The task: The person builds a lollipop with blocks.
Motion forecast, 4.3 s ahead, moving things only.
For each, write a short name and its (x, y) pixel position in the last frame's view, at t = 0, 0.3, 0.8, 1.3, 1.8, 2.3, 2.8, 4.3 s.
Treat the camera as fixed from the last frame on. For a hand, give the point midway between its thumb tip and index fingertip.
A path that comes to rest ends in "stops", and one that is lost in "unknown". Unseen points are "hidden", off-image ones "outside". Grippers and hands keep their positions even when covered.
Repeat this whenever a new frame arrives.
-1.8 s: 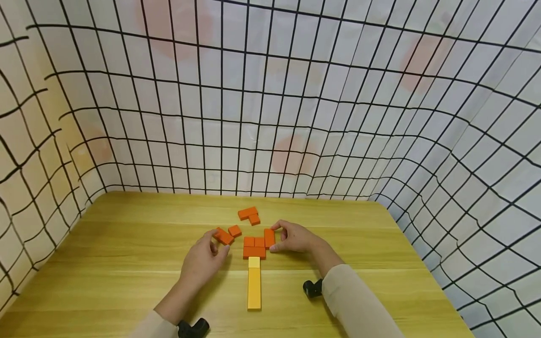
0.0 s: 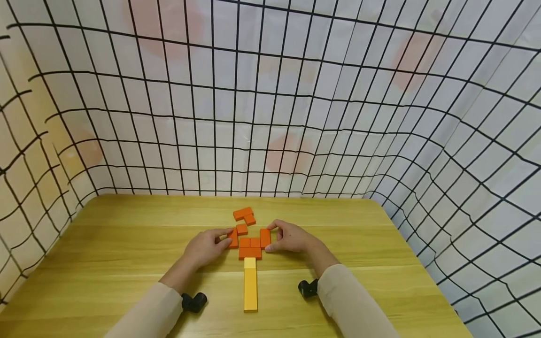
right hand: (269, 239) (269, 239) (269, 239) (270, 239) (270, 239) (269, 238) (269, 235) (253, 226)

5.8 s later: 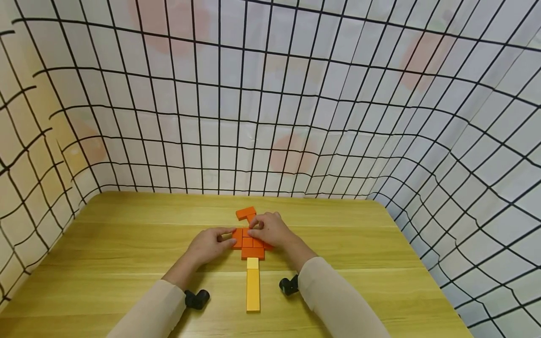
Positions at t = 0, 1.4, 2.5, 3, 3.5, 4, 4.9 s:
right hand: (252, 231) (251, 230) (262, 217) (259, 219) stops

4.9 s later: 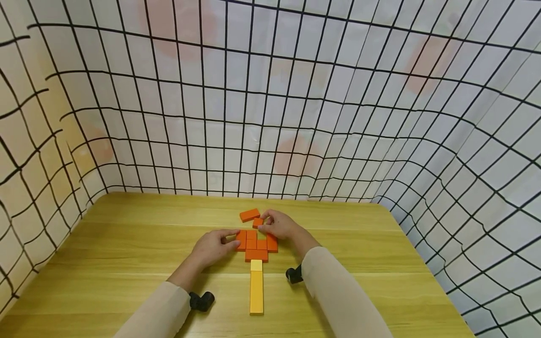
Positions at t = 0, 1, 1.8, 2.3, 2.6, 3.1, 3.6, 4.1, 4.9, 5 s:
small orange square block: (258, 223) (261, 223) (262, 229) (262, 231) (262, 232) stops
right hand: (263, 224) (267, 223) (268, 228) (268, 230) (268, 232) (267, 235) (268, 232) (273, 232) stops

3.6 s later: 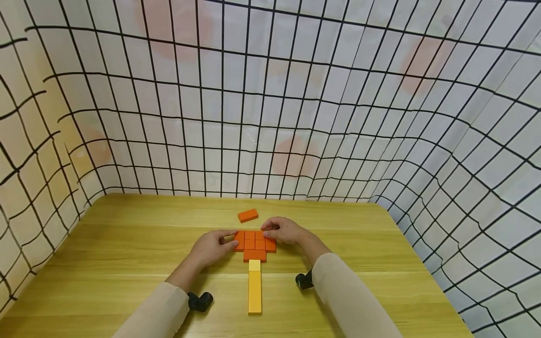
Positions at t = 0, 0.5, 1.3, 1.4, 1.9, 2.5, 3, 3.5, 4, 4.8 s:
right hand: (266, 232) (271, 232) (272, 234) (272, 233) (273, 228) (263, 218) (258, 213) (260, 216) stops

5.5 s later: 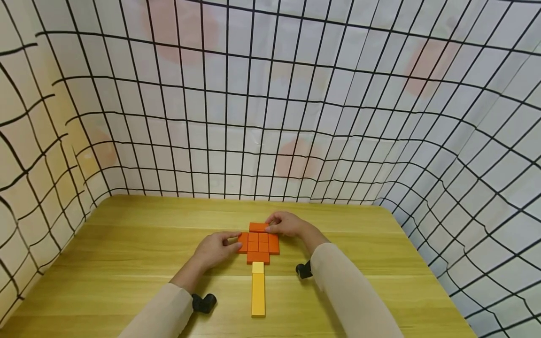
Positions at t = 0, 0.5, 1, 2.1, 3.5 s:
right hand: (270, 227) (269, 227) (269, 227) (269, 224) (297, 227)

